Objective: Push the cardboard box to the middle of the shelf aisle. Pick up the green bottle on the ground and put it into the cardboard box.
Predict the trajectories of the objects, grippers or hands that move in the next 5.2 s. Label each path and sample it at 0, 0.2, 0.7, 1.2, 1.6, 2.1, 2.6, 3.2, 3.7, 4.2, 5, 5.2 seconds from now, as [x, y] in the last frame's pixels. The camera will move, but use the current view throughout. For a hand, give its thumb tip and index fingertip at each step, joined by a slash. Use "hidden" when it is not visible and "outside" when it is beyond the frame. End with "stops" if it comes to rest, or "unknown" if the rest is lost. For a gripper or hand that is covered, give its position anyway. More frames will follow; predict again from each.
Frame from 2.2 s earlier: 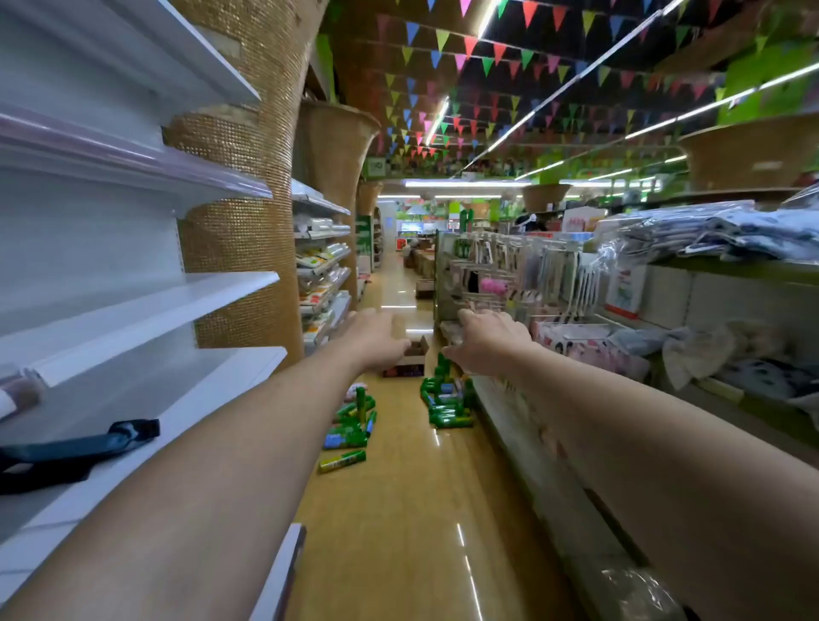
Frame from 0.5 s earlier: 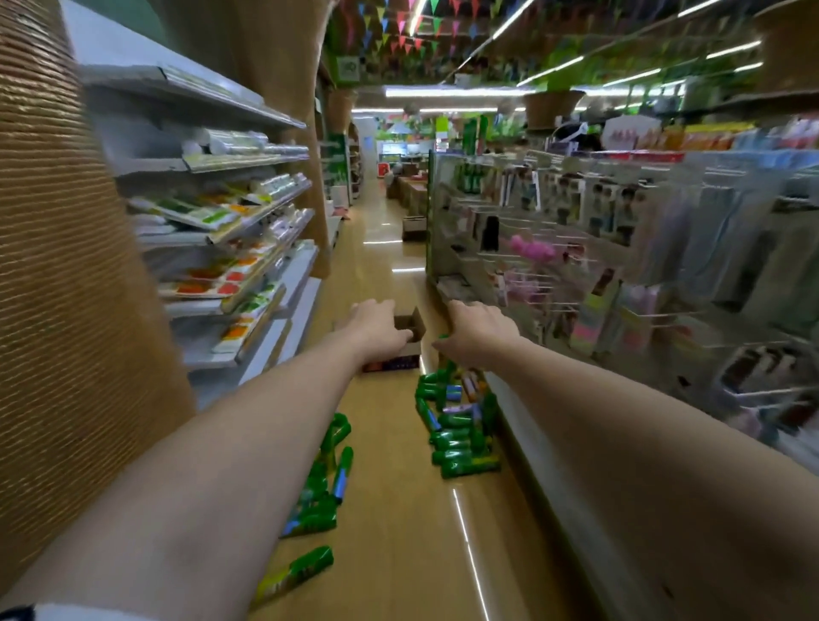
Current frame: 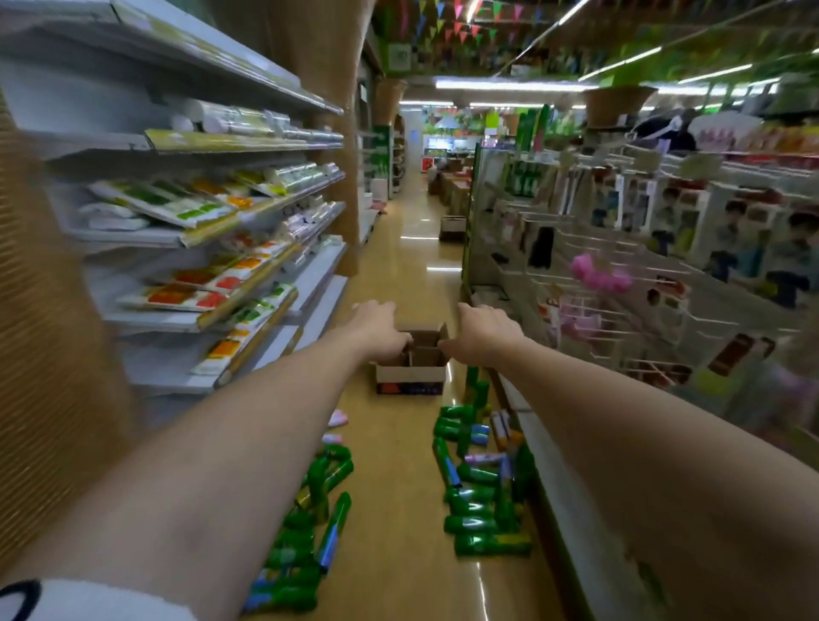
green and blue spray can: [461, 435] [461, 435] [461, 435] [461, 435] [461, 435] [461, 435] [461, 435] [461, 435] [461, 435] [466, 436] [460, 432] [442, 420]
green and blue spray can: [445, 462] [445, 462] [445, 462] [445, 462] [445, 462] [445, 462] [445, 462] [445, 462] [445, 462] [444, 462] [433, 450] [428, 431]
left hand: [412, 331]/[390, 304] [415, 294]/[396, 275] [402, 252]/[391, 240] [392, 226]/[385, 219] [399, 220]/[393, 214] [423, 225]/[419, 221] [465, 266]/[466, 267] [468, 334]/[472, 337] [450, 381]/[452, 382] [447, 425]/[453, 423] [449, 423]/[449, 417] [446, 410]/[442, 411]
right hand: [437, 343]/[456, 320] [437, 301]/[450, 280] [413, 263]/[423, 252] [402, 231]/[412, 224] [408, 222]/[415, 217] [429, 228]/[436, 224] [465, 267]/[474, 272] [465, 347]/[471, 356] [446, 396]/[448, 408] [453, 441]/[439, 453] [442, 437]/[434, 444] [435, 420]/[431, 427]

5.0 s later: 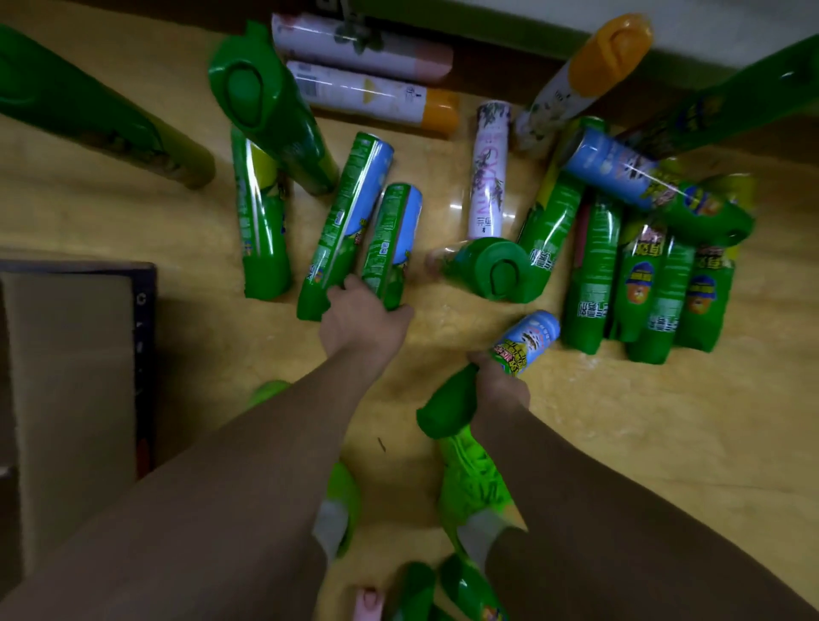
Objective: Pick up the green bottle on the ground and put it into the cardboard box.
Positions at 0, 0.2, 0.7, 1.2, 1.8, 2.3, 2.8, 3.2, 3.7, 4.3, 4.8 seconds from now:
green and blue spray can: [390, 250] [371, 326] [121, 420] outside outside outside outside outside outside outside outside
green and blue spray can: [490, 374] [467, 412] [257, 508] outside outside outside outside outside outside stops
left hand: [406, 306]/[359, 293] [398, 336]/[368, 338] [44, 479]/[59, 494] outside outside outside outside outside outside [114, 287]/[80, 243] outside/[39, 176]
right hand: [464, 348]/[477, 372] [438, 388]/[452, 400] [156, 543]/[236, 521] outside outside outside outside outside outside [245, 271]/[326, 254] [303, 93]/[294, 160]

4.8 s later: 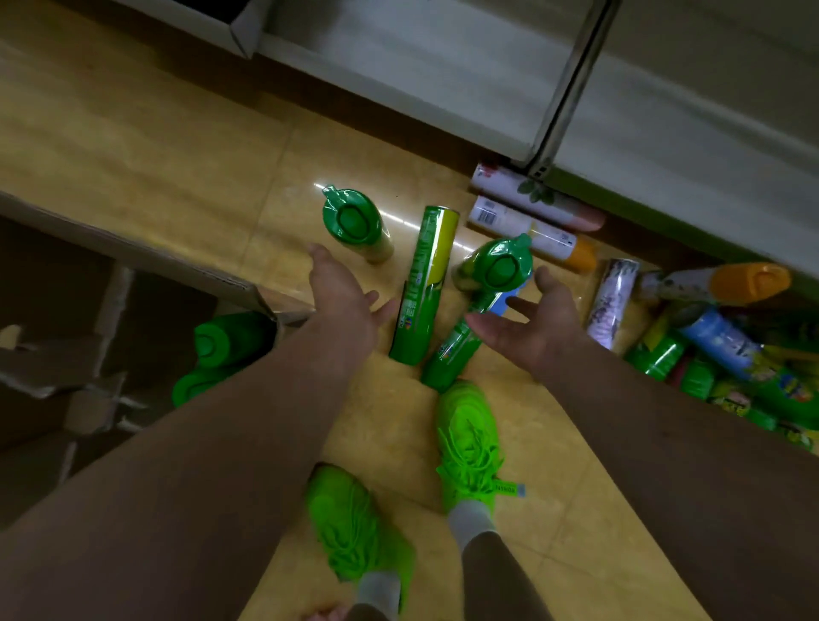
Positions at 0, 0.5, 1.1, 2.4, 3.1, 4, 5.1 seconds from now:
green and yellow spray can: [356, 223] [351, 215] [361, 249] outside [184, 432] [184, 439] [184, 439]
green and yellow spray can: [494, 266] [501, 273] [472, 233] [100, 336] [202, 333] [179, 327] [185, 317]
green and yellow spray can: [424, 284] [424, 284] [424, 284] [424, 284] [424, 284] [424, 284] [430, 268]
green and blue spray can: [463, 339] [463, 339] [463, 339] [463, 339] [463, 339] [463, 339] [475, 317]
left hand: [323, 243]/[336, 269] [334, 181]/[366, 207] [383, 217]/[370, 232] outside [203, 428]/[205, 416] [119, 363]/[112, 354] [438, 304]/[394, 276]
right hand: [530, 266]/[497, 294] [507, 240]/[483, 251] [448, 224]/[453, 231] outside [166, 351]/[177, 330] [118, 357]/[119, 308] [454, 321]/[486, 334]

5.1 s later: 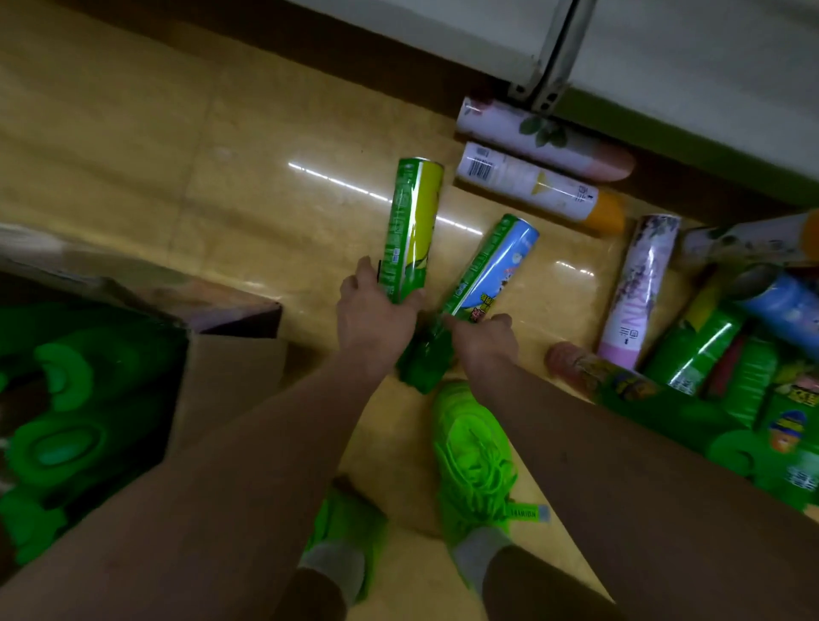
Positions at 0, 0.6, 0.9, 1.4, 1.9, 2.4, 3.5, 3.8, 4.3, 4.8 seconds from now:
green and yellow spray can: [409, 243] [407, 259] [387, 252] outside hidden outside outside outside outside outside
green and blue spray can: [470, 302] [474, 304] [472, 289] outside hidden outside outside [19, 400] [31, 407] [15, 403]
left hand: [420, 289]/[362, 255] [432, 282]/[392, 272] [424, 253]/[380, 260] unknown
right hand: [444, 310]/[485, 324] [441, 299]/[475, 310] [434, 272]/[462, 282] outside unknown

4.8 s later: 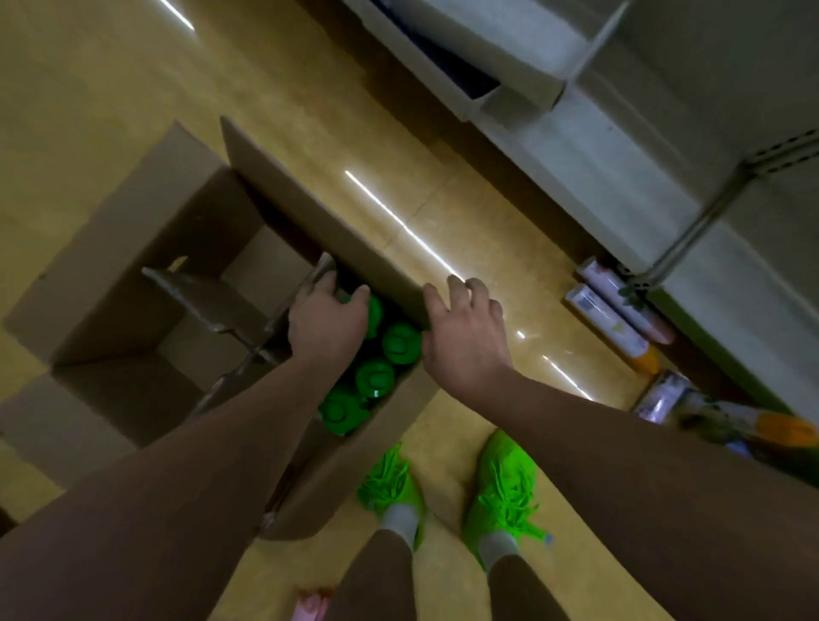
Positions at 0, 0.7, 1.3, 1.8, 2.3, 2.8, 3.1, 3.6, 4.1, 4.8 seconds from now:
floral spray can with pink cap: [624, 300] [624, 300] [624, 300] [627, 303] [604, 320] [602, 319] [605, 314] [543, 190] [154, 348] [251, 449]
white spray can with orange cap: [613, 329] [613, 329] [613, 329] [598, 339] [587, 360] [610, 372] [630, 379] [587, 274] [352, 377] [322, 460]
left hand: [366, 283]/[339, 272] [623, 376]/[610, 324] [634, 340]/[626, 305] [617, 300]/[624, 282] [592, 321]/[602, 291] [601, 343]/[582, 313] [626, 355]/[585, 340] [570, 251]/[520, 245] [217, 371]/[190, 388] [262, 480]/[250, 480]
right hand: [431, 337]/[430, 283] [645, 419]/[674, 402] [636, 385]/[660, 364] [618, 360]/[632, 335] [604, 372]/[613, 352] [619, 387]/[634, 383] [633, 383]/[658, 392] [580, 287]/[606, 298] [295, 425]/[349, 401] [274, 501]/[302, 477]

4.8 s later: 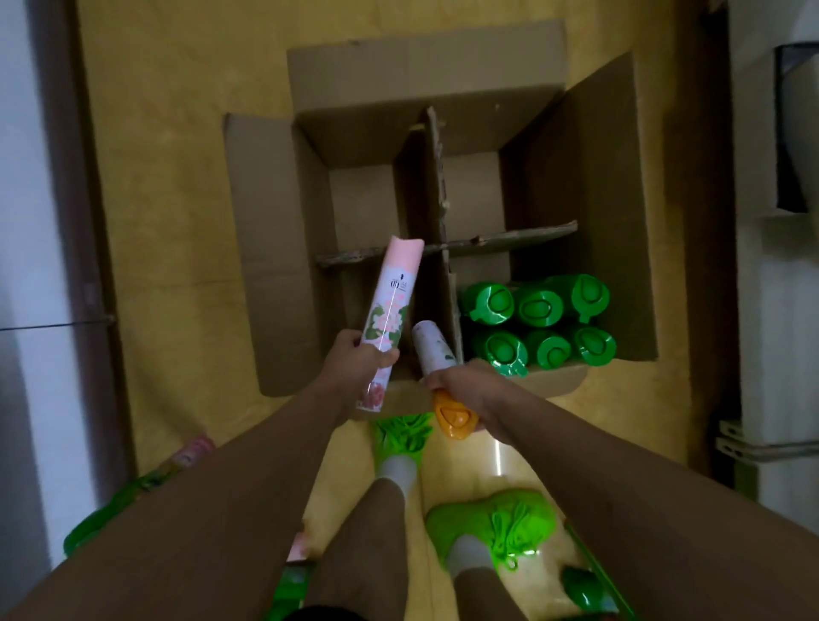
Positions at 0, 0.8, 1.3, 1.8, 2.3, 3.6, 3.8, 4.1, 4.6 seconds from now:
floral spray can with pink cap: [389, 323] [407, 333] [407, 365] [407, 369] [445, 394] hidden hidden hidden hidden
white spray can with orange cap: [444, 378] [427, 359] [428, 351] [432, 351] stops
green and pink spray can: hidden hidden hidden hidden hidden [613, 599] [614, 603] [605, 571] [634, 562]
left hand: [395, 354]/[374, 345] [390, 371]/[397, 332] [413, 344]/[421, 348] [421, 333]/[421, 351] [496, 300]/[467, 272] [680, 604]/[631, 573] [654, 615]/outside [645, 589]/[642, 600] [674, 578]/[662, 575]
right hand: [420, 381]/[442, 380] [422, 364]/[431, 346] [434, 372]/[438, 336] [439, 387]/[446, 343] [541, 399]/[561, 364] [663, 609]/[659, 611] [640, 576]/[639, 581] [615, 553]/[622, 565] [654, 567]/[641, 575]

